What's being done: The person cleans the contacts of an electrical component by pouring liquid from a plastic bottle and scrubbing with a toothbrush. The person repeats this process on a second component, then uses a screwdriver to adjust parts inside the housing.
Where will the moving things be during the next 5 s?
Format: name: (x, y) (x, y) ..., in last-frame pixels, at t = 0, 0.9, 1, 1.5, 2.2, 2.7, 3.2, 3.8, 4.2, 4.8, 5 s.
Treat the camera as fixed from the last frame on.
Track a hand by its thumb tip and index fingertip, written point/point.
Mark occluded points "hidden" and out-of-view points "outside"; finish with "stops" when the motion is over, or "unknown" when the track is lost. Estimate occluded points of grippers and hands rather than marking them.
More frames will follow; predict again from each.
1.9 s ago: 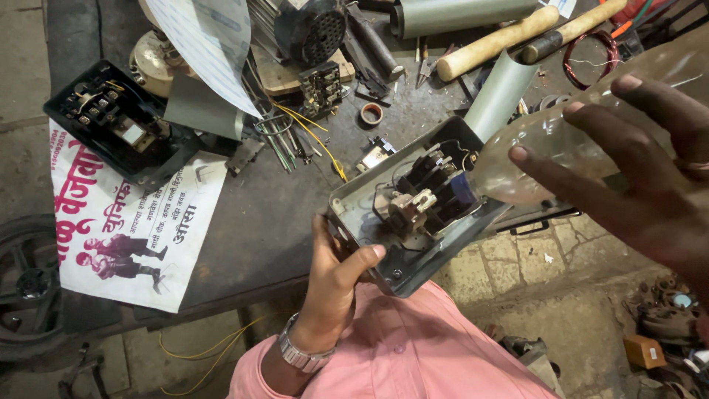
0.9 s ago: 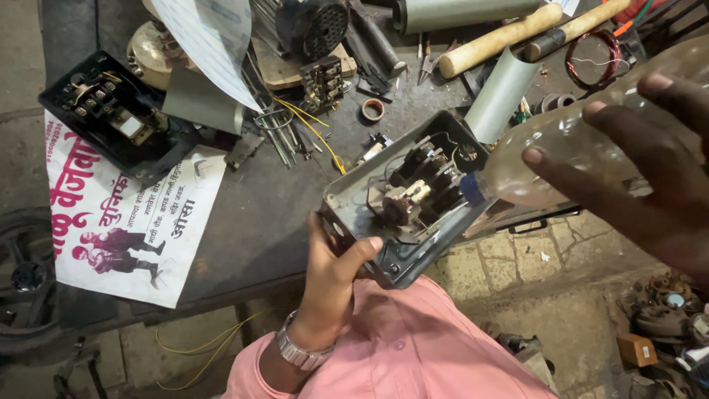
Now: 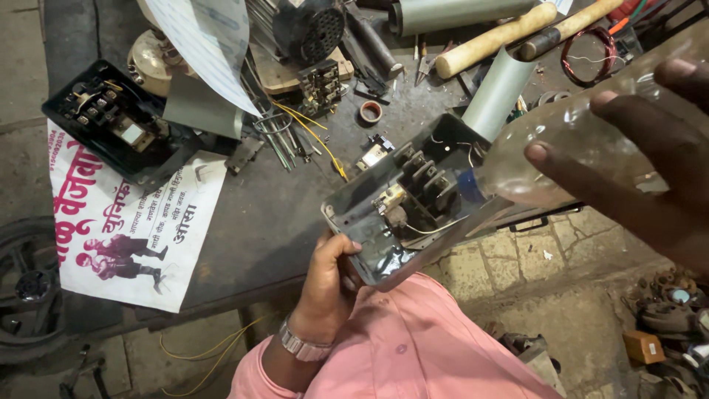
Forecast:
grey metal starter housing with contacts: (412, 202) (403, 203) (402, 203) (403, 208) (406, 213) (410, 219) (412, 228) (410, 226) (405, 232) (402, 235) (397, 232)
clear plastic bottle with blue cap: (604, 127) (612, 141) (607, 141) (604, 135) (597, 129) (590, 119) (590, 108) stops
left hand: (351, 241)/(360, 229) (341, 255)/(348, 225) (341, 256)/(350, 221) (340, 260)/(344, 222) (341, 260)/(349, 220) (340, 264)/(345, 221) (341, 268)/(344, 224) (339, 269)/(340, 225) (334, 271)/(334, 222) (328, 272)/(329, 229) (330, 274)/(324, 220)
right hand: (596, 182)/(544, 158) (563, 204)/(522, 188) (562, 205)/(521, 188) (554, 195)/(512, 179) (542, 185)/(500, 171) (556, 173)/(503, 158) (560, 153)/(501, 145) (549, 162)/(491, 153) (539, 152)/(479, 158) (538, 154)/(477, 167) (535, 145)/(465, 154)

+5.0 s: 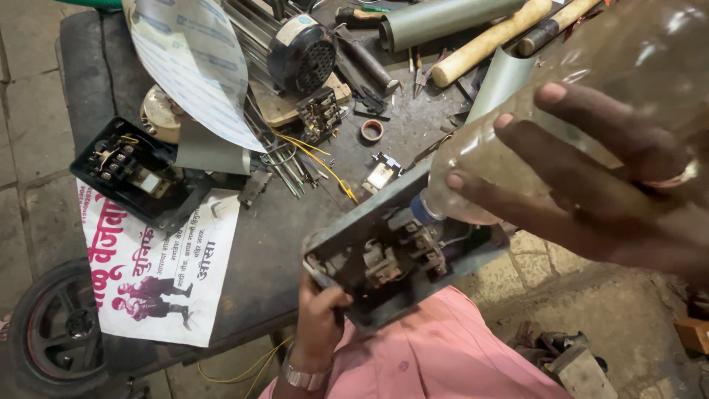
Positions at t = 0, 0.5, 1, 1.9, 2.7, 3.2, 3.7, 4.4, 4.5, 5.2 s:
grey metal starter housing with contacts: (404, 244) (399, 239) (372, 256) (299, 275) stops
clear plastic bottle with blue cap: (567, 116) (553, 136) (500, 126) (437, 70) (437, 68) (435, 66) (429, 59) (417, 54) (402, 60) (370, 76)
left hand: (342, 293)/(331, 240) (355, 298)/(326, 229) (330, 310)/(285, 260) (276, 281)/(226, 259) (282, 270)/(229, 250) (281, 270)/(232, 247) stops
right hand: (522, 155)/(448, 175) (551, 164)/(473, 187) (477, 176)/(444, 132) (421, 102)/(458, 47) (419, 100)/(449, 51) (414, 95)/(449, 43) (413, 97)/(459, 36) (413, 93)/(431, 34) (412, 99)/(419, 40) (385, 117)/(391, 42)

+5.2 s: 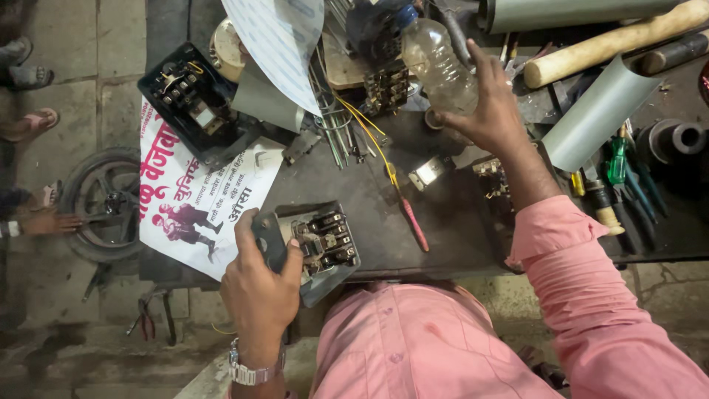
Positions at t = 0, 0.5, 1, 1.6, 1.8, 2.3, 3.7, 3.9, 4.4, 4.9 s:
grey metal starter housing with contacts: (307, 250) (310, 242) (303, 206) (305, 200) (317, 197) (322, 209) (326, 214) (323, 215) (323, 212) (325, 218)
clear plastic bottle with blue cap: (439, 69) (452, 92) stops
pink and yellow toothbrush: (407, 207) (405, 199) (415, 239) (408, 258) (398, 251) (368, 234) (368, 239) (355, 232) (362, 233) (374, 241)
left hand: (294, 241)/(253, 210) (296, 241)/(254, 202) (321, 221)/(293, 161) (324, 204)/(305, 155) (335, 207)/(325, 163) (346, 203)/(328, 166) (348, 198)/(306, 166) (348, 197)/(304, 160) (348, 193)/(301, 158) (351, 195)/(307, 159)
right hand: (441, 116)/(474, 37) (408, 221)/(415, 207) (430, 257)/(425, 237) (425, 281)/(424, 254) (414, 269)/(408, 248) (385, 257)/(364, 228) (390, 264)/(365, 228) (388, 263)/(363, 230) (386, 261)/(363, 229) (379, 246)/(367, 233)

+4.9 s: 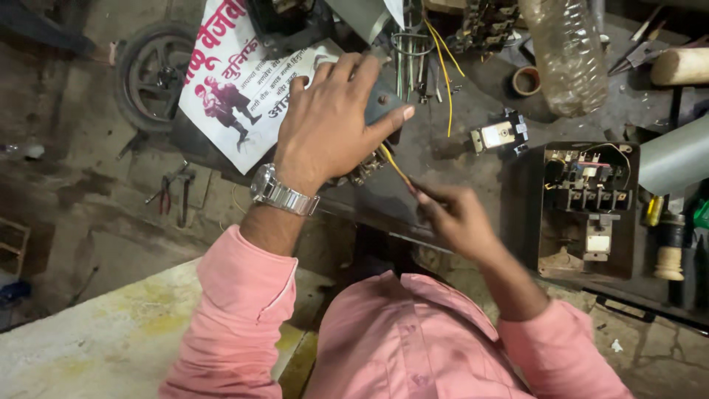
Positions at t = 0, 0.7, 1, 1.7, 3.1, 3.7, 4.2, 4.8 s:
grey metal starter housing with contacts: (368, 131) (369, 132) (367, 130) (367, 129) (357, 142) (354, 149) (358, 151) (350, 150)
pink and yellow toothbrush: (409, 183) (405, 182) (411, 185) (413, 182) (390, 193) (396, 145) (405, 138) (397, 176)
left hand: (406, 112)/(372, 55) (405, 114)/(370, 61) (404, 115)/(370, 58) (406, 116)/(373, 60) (403, 115)/(381, 72) stops
right hand: (411, 192)/(403, 174) (411, 197)/(401, 173) (421, 207)/(410, 178) (423, 209)/(410, 173) (411, 225)/(388, 191) (419, 170)/(392, 150) (430, 163)/(400, 143) (439, 196)/(410, 175)

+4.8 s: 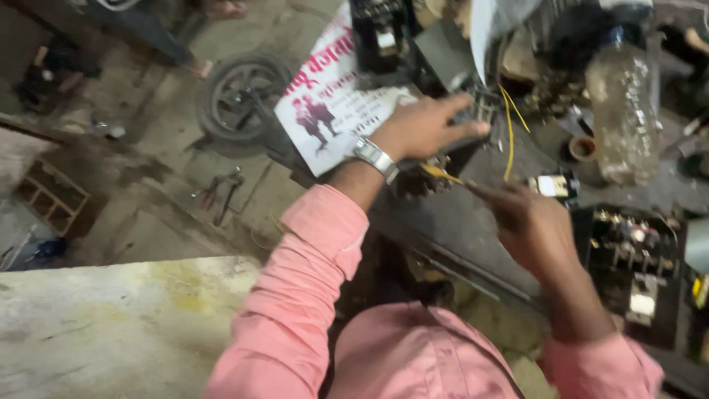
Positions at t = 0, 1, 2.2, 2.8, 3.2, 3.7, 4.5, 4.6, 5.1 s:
grey metal starter housing with contacts: (427, 155) (432, 160) (436, 155) (444, 154) (449, 161) (440, 171) (450, 177) stops
pink and yellow toothbrush: (463, 184) (469, 195) (461, 184) (457, 192) (460, 220) (468, 235) (478, 203) (472, 194) (488, 216)
left hand: (485, 130)/(468, 98) (496, 143)/(477, 99) (464, 97)/(441, 89) (472, 99)/(448, 91) (471, 122)/(448, 114) (446, 135)/(437, 120) (470, 151)/(456, 126) (471, 150)/(457, 127) (470, 144)/(457, 116)
right hand: (497, 210)/(476, 184) (494, 219)/(476, 193) (455, 220)/(463, 185) (454, 222)/(462, 191) (472, 223)/(455, 203) (477, 235)/(459, 215) (485, 226)/(478, 199) (479, 223)/(471, 195) (484, 230)/(481, 206)

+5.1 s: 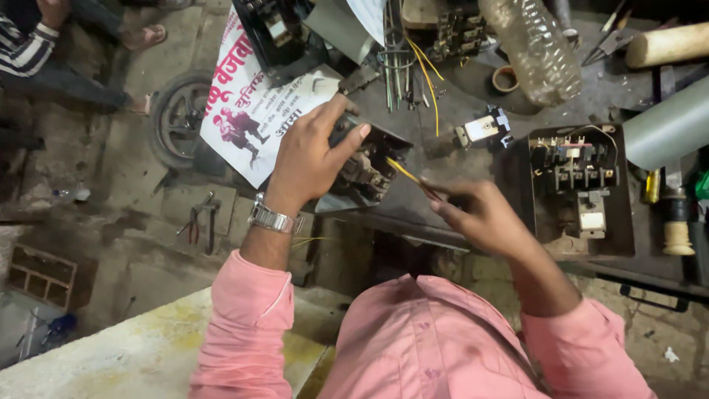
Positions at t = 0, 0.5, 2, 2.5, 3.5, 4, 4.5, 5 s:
grey metal starter housing with contacts: (363, 164) (359, 146) (361, 144) (378, 135) (376, 131) (369, 130) (366, 129) (367, 124)
pink and yellow toothbrush: (424, 186) (425, 171) (426, 172) (407, 161) (403, 174) (412, 193) (391, 170) (398, 199)
left hand: (367, 130)/(349, 103) (362, 100)/(346, 80) (378, 95)/(365, 69) (416, 103)/(408, 70) (411, 112)/(399, 61) (407, 108)/(392, 66) (400, 105)/(394, 67) (402, 110)/(396, 72)
right hand: (425, 202)/(416, 178) (436, 199)/(435, 175) (440, 186)/(417, 166) (426, 194)/(412, 171) (414, 201)/(410, 188) (420, 211)/(406, 187) (409, 211)/(396, 180) (403, 213)/(399, 194)

